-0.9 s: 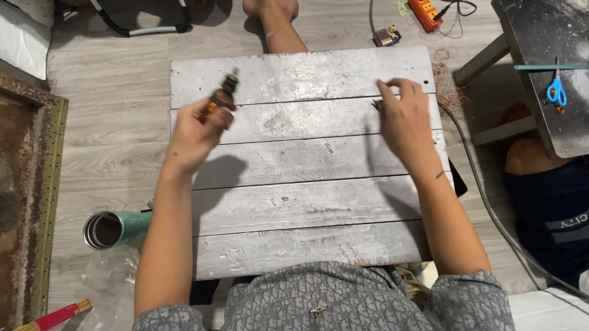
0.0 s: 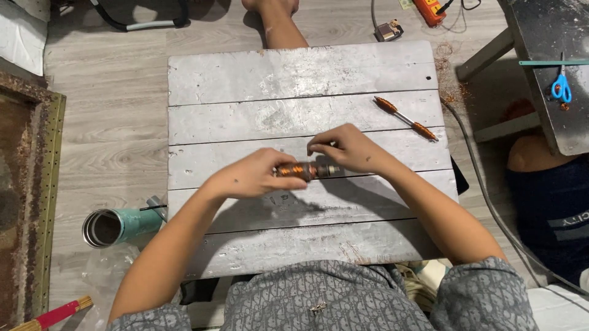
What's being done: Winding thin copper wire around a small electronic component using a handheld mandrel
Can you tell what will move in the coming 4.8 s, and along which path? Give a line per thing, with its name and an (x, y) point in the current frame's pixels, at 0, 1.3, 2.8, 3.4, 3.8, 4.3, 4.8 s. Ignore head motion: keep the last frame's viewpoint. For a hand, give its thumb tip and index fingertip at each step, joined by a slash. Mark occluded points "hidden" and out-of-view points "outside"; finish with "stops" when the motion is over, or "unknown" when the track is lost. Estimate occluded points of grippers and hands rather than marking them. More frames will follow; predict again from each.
copper-wound motor armature: (306, 170) (305, 163) (308, 144) (308, 147) (314, 169) (304, 151) (300, 143)
thin metal mandrel with copper wire wound on both ends: (405, 119) (405, 119) (376, 141) (363, 141) (363, 137) (353, 137) (348, 137)
left hand: (305, 181)/(294, 181) (305, 158)/(295, 177) (311, 149)/(309, 165) (317, 156)/(305, 166) (317, 184)/(306, 182) (312, 163)/(296, 160) (307, 158)/(298, 153)
right hand: (315, 147)/(308, 151) (320, 146)/(315, 153) (323, 156)/(320, 157) (323, 147)/(322, 152) (324, 152)/(325, 151) (317, 152)/(319, 150) (314, 152)/(313, 148)

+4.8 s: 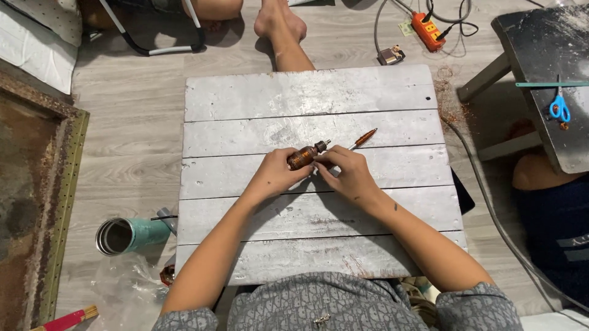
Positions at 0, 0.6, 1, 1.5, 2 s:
copper-wound motor armature: (305, 156) (302, 147) (290, 134) (265, 115) (220, 103)
thin metal mandrel with copper wire wound on both ends: (350, 150) (334, 157) (322, 150) (343, 147) (357, 143)
left hand: (311, 170)/(302, 166) (309, 151)/(301, 161) (290, 134)/(291, 146) (263, 116)/(274, 127) (214, 100)/(231, 110)
right hand: (318, 164)/(316, 160) (317, 166)/(314, 160) (325, 159)/(323, 146) (338, 152)/(336, 134) (346, 146)/(347, 127)

